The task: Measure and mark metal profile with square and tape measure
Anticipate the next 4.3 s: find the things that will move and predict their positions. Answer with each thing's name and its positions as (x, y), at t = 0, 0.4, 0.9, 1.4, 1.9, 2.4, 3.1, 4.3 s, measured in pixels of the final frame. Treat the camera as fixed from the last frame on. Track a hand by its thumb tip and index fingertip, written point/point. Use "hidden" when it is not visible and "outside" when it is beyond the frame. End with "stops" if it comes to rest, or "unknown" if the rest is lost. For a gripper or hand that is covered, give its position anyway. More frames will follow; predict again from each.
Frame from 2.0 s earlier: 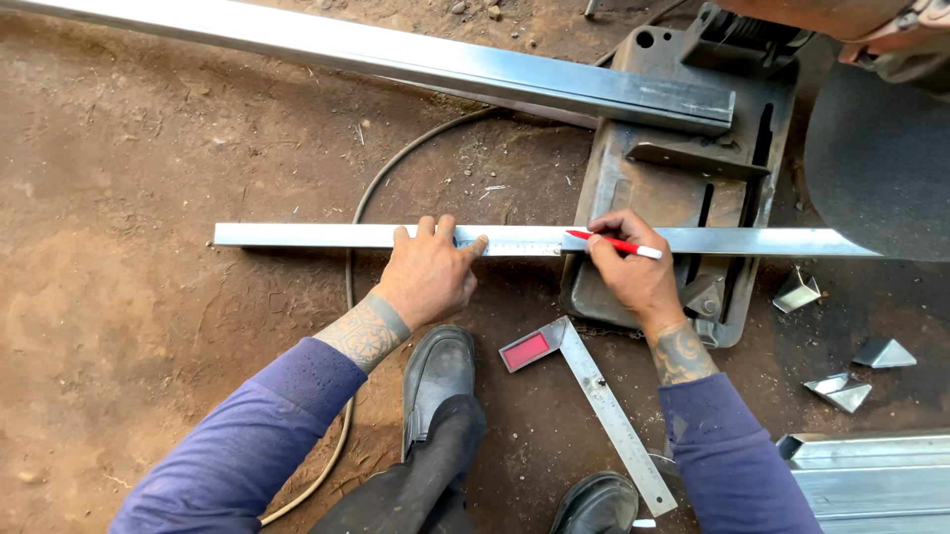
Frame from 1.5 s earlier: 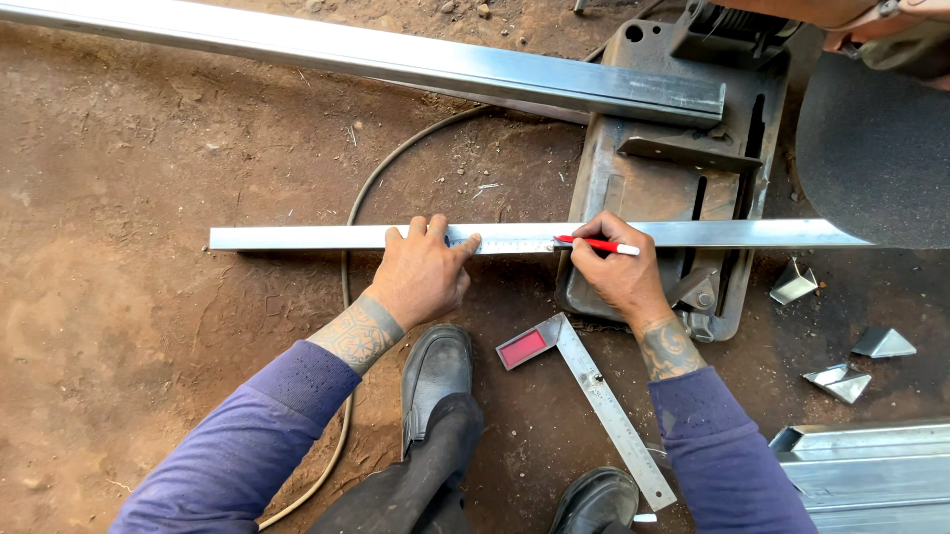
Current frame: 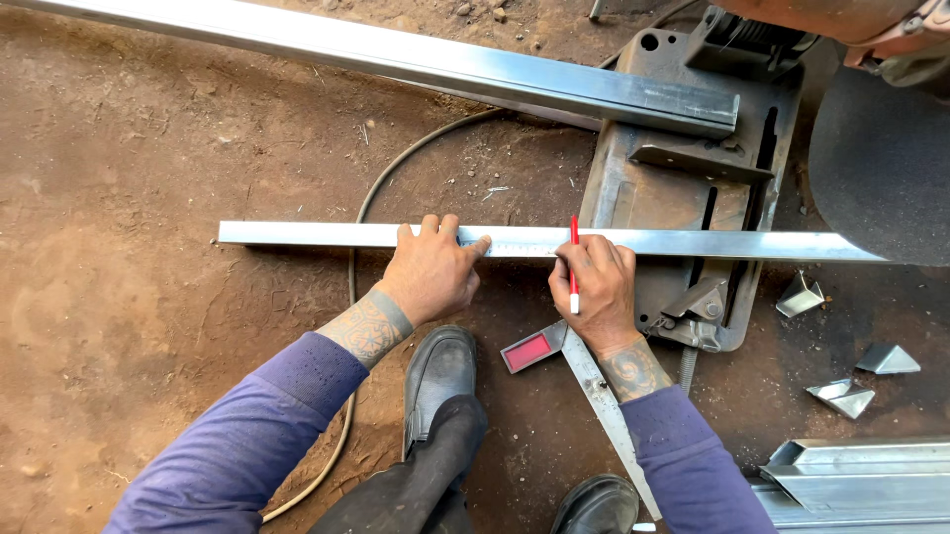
short metal profile with angled end: (546, 240) (546, 240) (547, 239) (562, 242) (570, 247) stops
red marker with white end: (574, 264) (577, 262) (635, 230) (628, 237) stops
right hand: (564, 262)/(559, 254) (562, 259)/(562, 250) (605, 263)/(621, 215) (604, 264)/(614, 231) stops

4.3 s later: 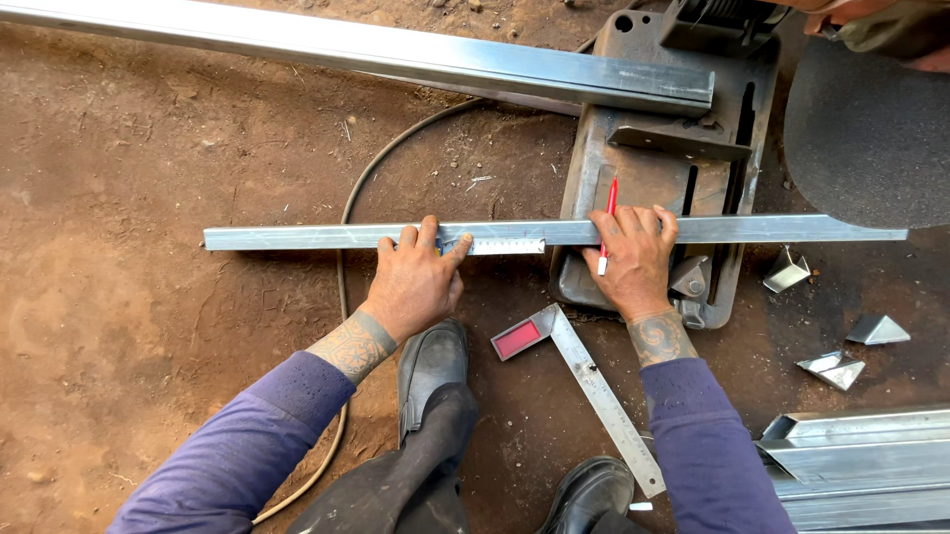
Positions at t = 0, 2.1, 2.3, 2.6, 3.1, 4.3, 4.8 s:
short metal profile with angled end: (554, 233) (556, 230) (552, 225) (553, 223) (545, 225) (513, 224) (547, 217)
yellow and blue tape measure: (471, 246) (444, 237) (439, 231) (450, 229) (467, 237) (462, 236) (448, 227)
left hand: (454, 277)/(464, 243) (452, 221)/(425, 214) (444, 239)/(422, 213) (437, 254)/(454, 225) (448, 263)/(464, 232) (448, 266)/(463, 236) (438, 255)/(453, 223)

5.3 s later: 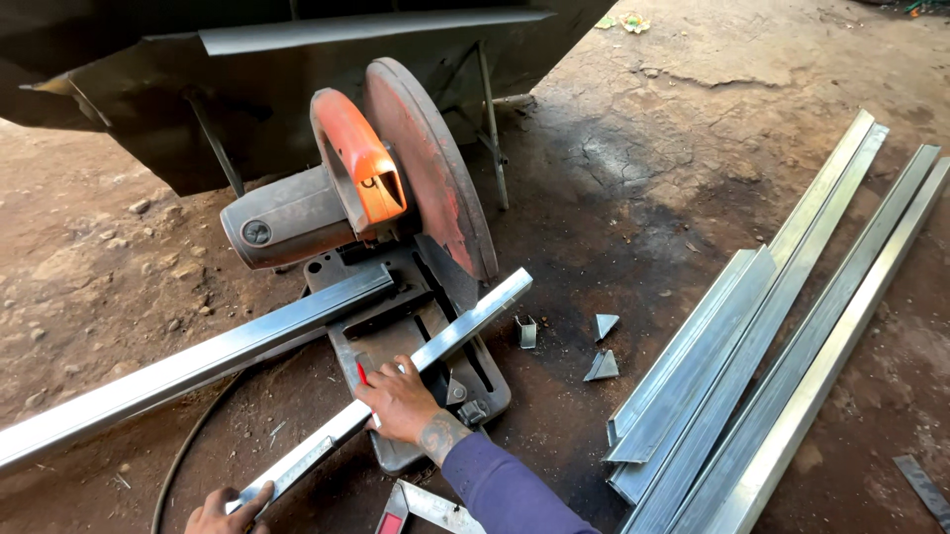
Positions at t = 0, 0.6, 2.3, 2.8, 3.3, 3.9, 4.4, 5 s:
short metal profile with angled end: (344, 424) (353, 423) hidden hidden outside outside outside outside
red marker with white end: (368, 393) (391, 407) hidden hidden (400, 416) (422, 484) (453, 484) (454, 498)
yellow and blue tape measure: (267, 492) (269, 484) outside outside outside outside outside (185, 523)
left hand: (265, 521)/(270, 481) (260, 502)/(272, 470) outside outside outside outside/(204, 522) outside/(223, 513) outside/(210, 477)
right hand: (369, 431)/(362, 399) (381, 442)/(378, 415) unknown

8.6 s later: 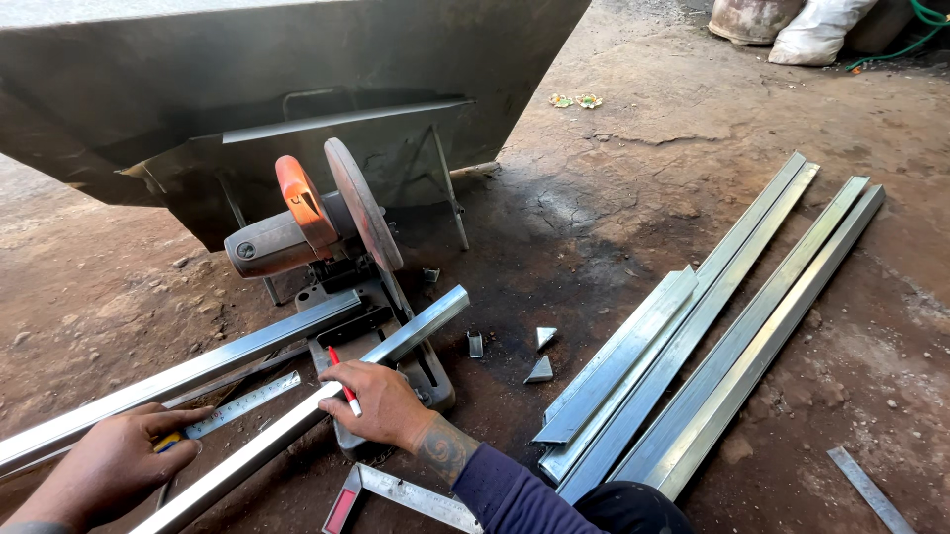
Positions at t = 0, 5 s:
yellow and blue tape measure: (192, 432) (227, 423)

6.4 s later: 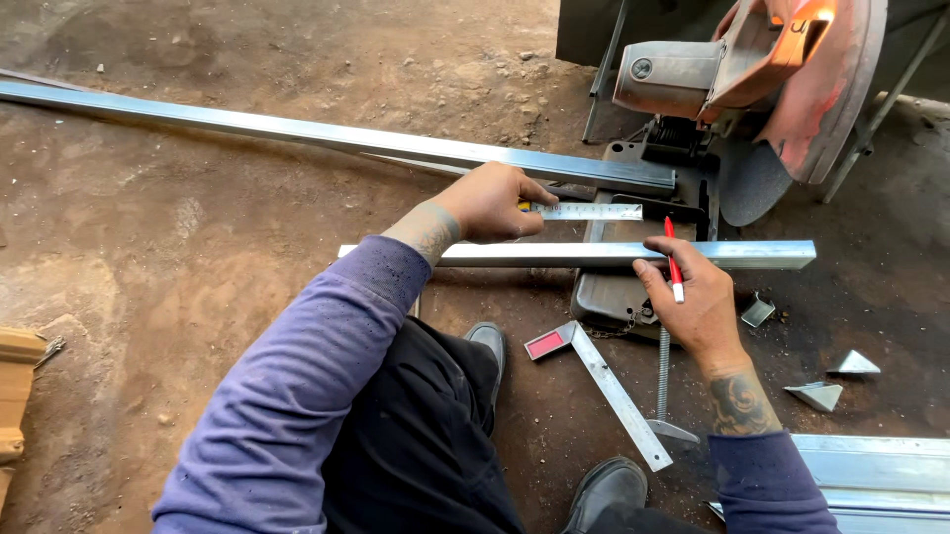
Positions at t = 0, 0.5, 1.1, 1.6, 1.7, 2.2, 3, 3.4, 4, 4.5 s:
red marker with white end: (674, 260) (674, 258) (676, 273) (611, 263) (600, 257) (610, 260) (596, 265) stops
yellow and blue tape measure: (545, 211) (544, 210) (535, 201) (515, 260) (513, 259) (505, 273) stops
left hand: (538, 218)/(555, 200) (535, 217)/(555, 198) (528, 204)/(543, 193) (509, 265)/(520, 256) (508, 266)/(518, 255) (503, 282)/(514, 267) stops
right hand: (641, 264)/(650, 243) (643, 264)/(651, 243) (642, 275)/(647, 261) (586, 277)/(590, 254) (579, 277)/(580, 245) (604, 279)/(593, 260) (566, 275)/(573, 265) stops

